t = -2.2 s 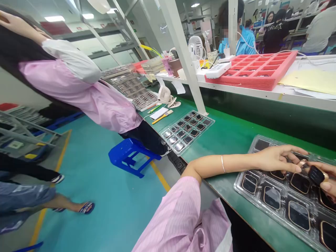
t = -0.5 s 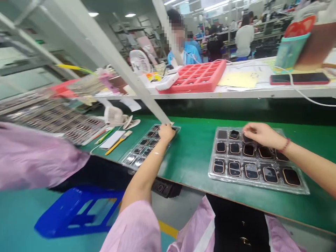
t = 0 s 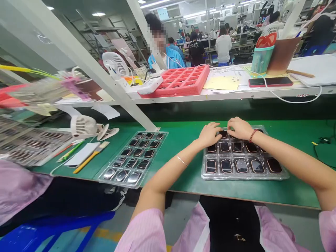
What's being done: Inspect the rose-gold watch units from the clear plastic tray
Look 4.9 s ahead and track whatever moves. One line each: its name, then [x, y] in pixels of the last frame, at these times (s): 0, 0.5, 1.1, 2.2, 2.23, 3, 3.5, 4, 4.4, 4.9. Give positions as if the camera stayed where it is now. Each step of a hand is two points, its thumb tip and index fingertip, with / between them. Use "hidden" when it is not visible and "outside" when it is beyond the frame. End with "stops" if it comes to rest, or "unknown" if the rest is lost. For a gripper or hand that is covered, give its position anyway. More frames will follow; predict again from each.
rose-gold smartwatch unit: [223, 134] [226, 131] [231, 127] [230, 130] [230, 130] [228, 134] [230, 132] stops
left hand: [220, 135]/[222, 133] [227, 134]/[224, 133] [231, 129]/[233, 125] [230, 131]/[230, 132] [230, 131]/[230, 132] [232, 139]/[233, 134] [232, 139]/[232, 135] [233, 140]/[233, 134] [229, 141]/[232, 133] [231, 133]/[233, 132]
right hand: [227, 132]/[227, 133] [234, 132]/[238, 132] [243, 129]/[236, 126] [239, 133]/[236, 134] [239, 134]/[236, 134] [240, 139]/[236, 136] [240, 140]/[236, 136] [242, 140]/[236, 134] [241, 141]/[237, 136] [241, 136]/[236, 135]

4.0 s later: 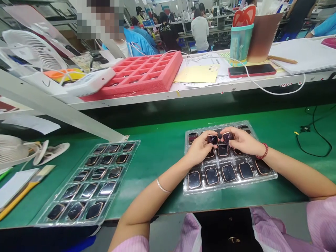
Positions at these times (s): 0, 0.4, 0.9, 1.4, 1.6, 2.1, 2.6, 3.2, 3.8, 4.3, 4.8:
left hand: [217, 144]/[217, 136] [213, 145]/[216, 135] [214, 137]/[216, 134] [216, 145]/[216, 133] stops

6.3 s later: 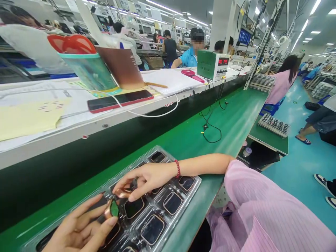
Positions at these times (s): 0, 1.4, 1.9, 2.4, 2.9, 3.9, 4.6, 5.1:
rose-gold smartwatch unit: [134, 185] [131, 192] [123, 187] hidden hidden hidden [110, 195] [110, 195]
rose-gold smartwatch unit: hidden [92, 223] [94, 208] [91, 210] hidden hidden hidden hidden
rose-gold smartwatch unit: hidden hidden hidden [139, 169] [93, 204] [97, 206] [96, 211] [96, 212]
rose-gold smartwatch unit: [157, 157] [157, 157] [157, 157] [154, 157] [120, 187] [128, 181] [129, 183] [128, 187]
right hand: [123, 208]/[115, 194] [134, 199]/[119, 196] [126, 183]/[123, 180] [151, 163]/[153, 159] [120, 190]/[110, 184] [134, 187]/[115, 184] [129, 191]/[119, 186] [124, 199]/[122, 192]

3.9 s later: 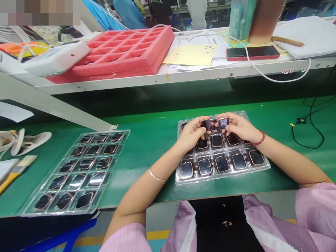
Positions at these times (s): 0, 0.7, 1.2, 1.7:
left hand: [208, 129]/[210, 118] [207, 125]/[210, 120] [211, 129]/[211, 125] [211, 132]/[214, 126]
right hand: [224, 129]/[216, 119] [222, 130]/[218, 123] [219, 132]/[217, 127] [219, 132]/[217, 129]

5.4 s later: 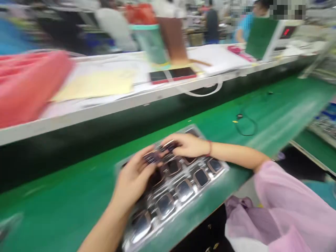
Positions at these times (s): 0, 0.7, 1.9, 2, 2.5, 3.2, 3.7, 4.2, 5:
left hand: [163, 155]/[161, 144] [157, 164]/[156, 151] [157, 164]/[160, 155] [157, 164]/[160, 156] [158, 165]/[154, 152] stops
right hand: [173, 151]/[159, 147] [169, 156]/[162, 149] [170, 156]/[164, 153] [169, 156]/[164, 153] [173, 156]/[159, 150] [171, 158]/[158, 150] [173, 159]/[157, 152] [174, 157]/[159, 150] [172, 156]/[161, 151]

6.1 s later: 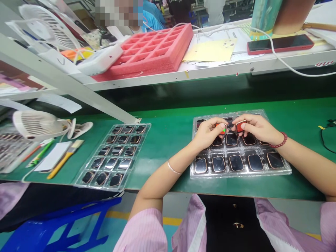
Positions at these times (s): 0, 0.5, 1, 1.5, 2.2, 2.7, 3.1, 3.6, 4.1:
rose-gold smartwatch unit: [222, 128] [222, 126] [223, 125] [223, 125] [221, 125] [220, 125] [222, 123] [220, 123] [221, 120]
rose-gold smartwatch unit: [241, 127] [242, 124] [241, 123] [241, 123] [238, 123] [240, 123] [239, 123] [239, 122] [239, 119]
left hand: [229, 125]/[227, 126] [227, 126]/[228, 121] [226, 132]/[229, 120] [227, 128]/[227, 118] [227, 126]/[228, 121] [224, 131]/[226, 118] [226, 130]/[227, 116] [224, 131]/[226, 117] [228, 131]/[223, 110]
right hand: [236, 127]/[232, 126] [236, 130]/[233, 124] [239, 131]/[232, 120] [238, 130]/[234, 122] [238, 127]/[233, 121] [239, 131]/[232, 120] [240, 130]/[232, 120] [240, 130]/[231, 120] [237, 131]/[232, 111]

